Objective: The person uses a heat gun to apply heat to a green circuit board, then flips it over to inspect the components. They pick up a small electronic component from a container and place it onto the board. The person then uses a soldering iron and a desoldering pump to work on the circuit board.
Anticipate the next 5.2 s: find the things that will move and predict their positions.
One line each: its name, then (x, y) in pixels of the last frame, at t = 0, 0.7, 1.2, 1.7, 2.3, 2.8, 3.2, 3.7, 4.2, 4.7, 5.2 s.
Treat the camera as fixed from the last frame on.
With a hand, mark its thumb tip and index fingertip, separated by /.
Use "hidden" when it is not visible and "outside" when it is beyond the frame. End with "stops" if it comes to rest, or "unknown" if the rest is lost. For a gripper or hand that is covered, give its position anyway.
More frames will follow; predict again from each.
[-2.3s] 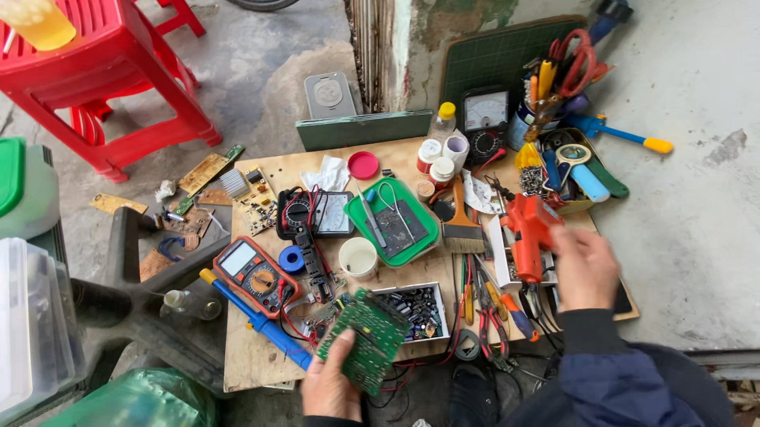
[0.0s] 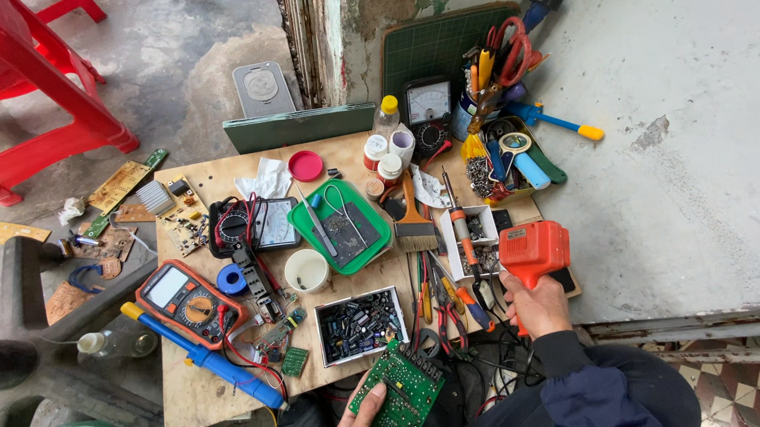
orange soldering gun: (533, 253) (531, 249) (385, 227) (383, 231) (382, 229) (438, 267) (459, 339) (441, 372) (429, 376) (432, 370) (428, 367)
green circuit board with terminal block: (398, 387) (395, 385) (389, 378) (395, 376) (380, 378) (356, 385) (356, 379) (352, 377) stops
left hand: (381, 387)/(383, 364) (374, 385)/(372, 372) (373, 381)/(368, 372) (380, 381)/(376, 372) (365, 385)/(363, 373) (331, 385)/(330, 367) (334, 378)/(329, 377) (334, 375)/(330, 363) (337, 375)/(328, 360) (336, 375)/(326, 359) (330, 378)/(320, 360)
right hand: (504, 275)/(506, 287) (497, 263)/(494, 278) (365, 257)/(373, 276) (362, 257)/(368, 260) (362, 254)/(370, 273) (405, 283)/(408, 274) (421, 381)/(421, 350) (415, 411)/(423, 356) (405, 417)/(406, 355) (405, 409)/(412, 345) (403, 401)/(406, 361)

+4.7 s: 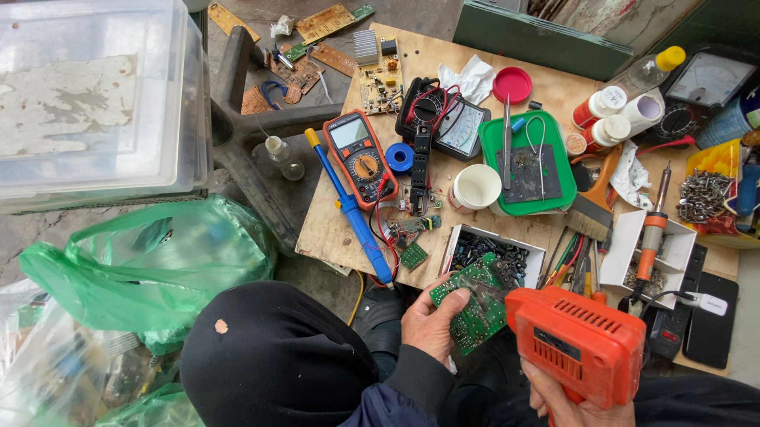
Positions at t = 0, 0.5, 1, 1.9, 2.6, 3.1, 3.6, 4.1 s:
orange soldering gun: (576, 348) (577, 343) (692, 316) (653, 305) (602, 323) (631, 272) (604, 228) (598, 223)
right hand: (528, 361)/(560, 314) (532, 354)/(548, 323) (642, 309)/(622, 307) (595, 307)/(578, 307) (546, 340)/(537, 338) (577, 287)/(580, 289) (564, 244)/(557, 253) (559, 238)/(554, 258)

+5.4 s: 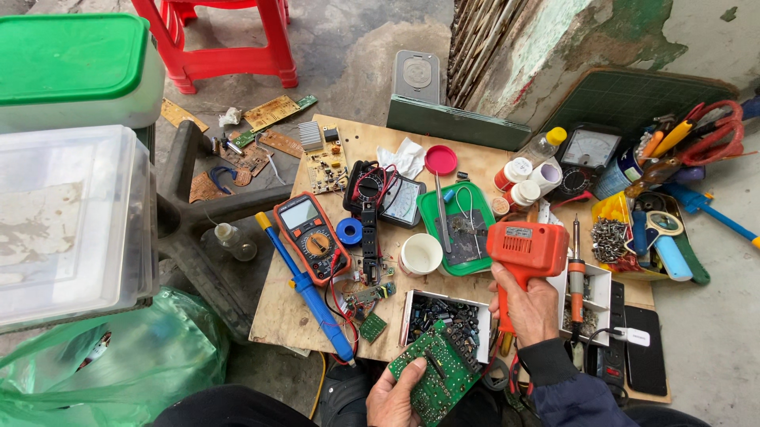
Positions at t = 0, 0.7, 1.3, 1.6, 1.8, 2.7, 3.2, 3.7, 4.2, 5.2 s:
orange soldering gun: (526, 253) (532, 258) (538, 254) (542, 258) (539, 257) (539, 401) (529, 398) (522, 394) (517, 396) (531, 387)
right hand: (496, 266)/(491, 286) (500, 273)/(500, 284) (503, 270)/(503, 272) (505, 270)/(503, 278) (504, 274)/(504, 274) (501, 424)/outside (494, 421)/(500, 419) (488, 417)/outside (484, 417)/(489, 426) (492, 408)/(494, 421)

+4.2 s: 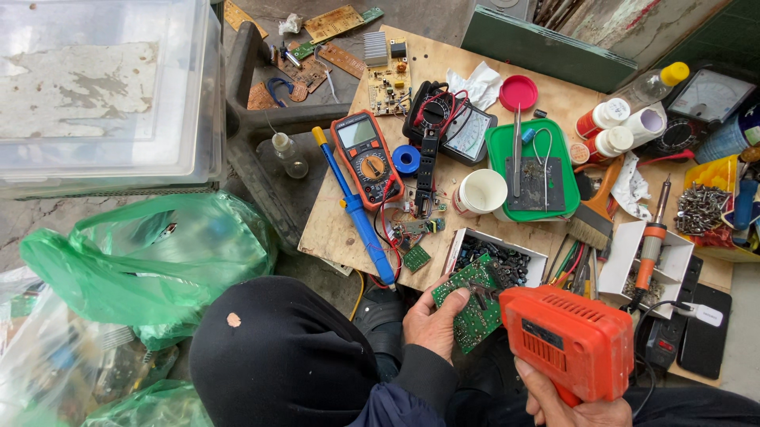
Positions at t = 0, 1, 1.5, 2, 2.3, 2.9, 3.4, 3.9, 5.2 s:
orange soldering gun: (566, 344) (587, 336) (580, 336) (578, 336) (578, 336) (680, 279) outside (688, 253) (703, 253)
green circuit board with terminal block: (475, 302) (479, 307) (479, 307) (478, 307) (478, 308) (487, 308) (488, 315) (509, 322) (481, 292)
left hand: (464, 293)/(451, 276) (469, 292)/(464, 286) (467, 293)/(461, 280) (468, 294)/(462, 282) (467, 293)/(463, 283) (471, 294)/(467, 287) (477, 300)/(474, 293) (497, 310)/(494, 300) (457, 273)/(465, 264)
right hand: (526, 357)/(528, 366) (538, 349)/(537, 362) (534, 353)/(532, 372) (533, 352)/(530, 368) (533, 351)/(530, 366) (645, 294)/(607, 312) outside/(753, 235) (721, 251)/(667, 262) (506, 286)/(513, 247)

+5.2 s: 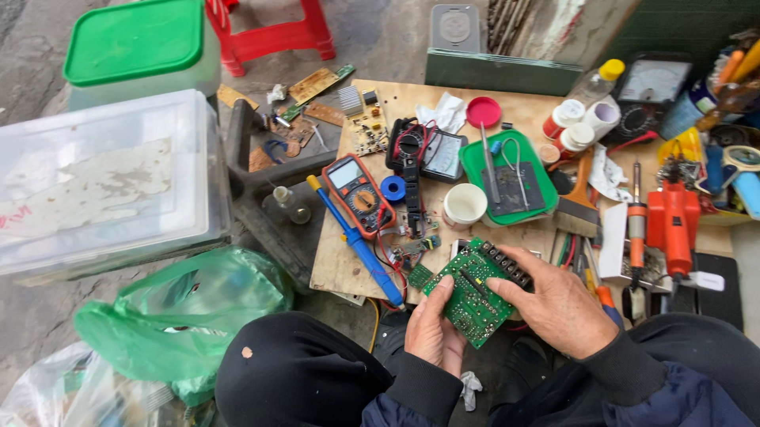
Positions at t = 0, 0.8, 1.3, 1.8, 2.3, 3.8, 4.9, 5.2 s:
green circuit board with terminal block: (474, 292) (472, 289) (469, 284) (472, 289) (470, 277) (493, 290) (542, 144) (543, 156)
left hand: (448, 279)/(457, 270) (444, 290)/(441, 281) (445, 286)/(440, 276) (450, 290)/(444, 272) (453, 295)/(450, 287) (489, 326)/(492, 319) (488, 233)/(453, 186) (490, 238)/(460, 192)
right hand: (493, 282)/(496, 246) (489, 278)/(493, 244) (487, 277)/(495, 251) (490, 282)/(497, 254) (489, 287)/(493, 249) (538, 281)/(514, 246) (643, 175)/(632, 71) (641, 183)/(617, 86)

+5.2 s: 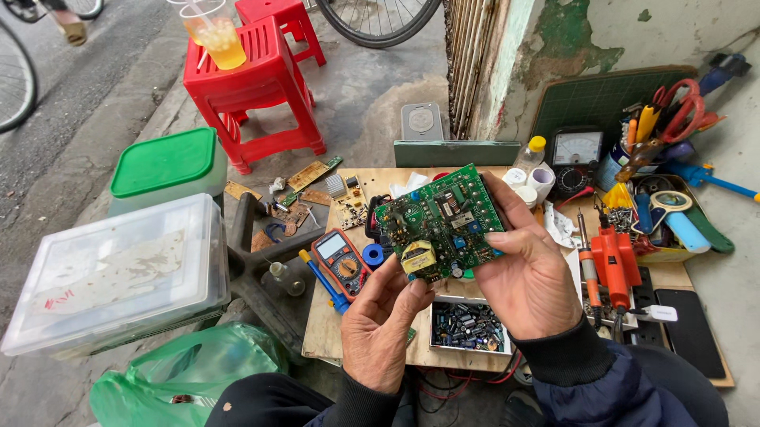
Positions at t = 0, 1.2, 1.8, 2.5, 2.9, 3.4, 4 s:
green circuit board with terminal block: (441, 225) (425, 367) (404, 363) (401, 360) (403, 363) (408, 357) (414, 355)
left hand: (416, 290)/(398, 257) (398, 359)/(402, 367) (386, 363)/(376, 382) (386, 362)/(390, 368) (387, 363)/(377, 383) (395, 361)/(382, 375) (398, 361)/(397, 361)
right hand: (491, 239)/(476, 175) (455, 353)/(451, 332) (473, 331)/(472, 320) (469, 326)/(466, 312) (459, 325)/(465, 314) (461, 325)/(464, 318) (472, 338)/(466, 324)

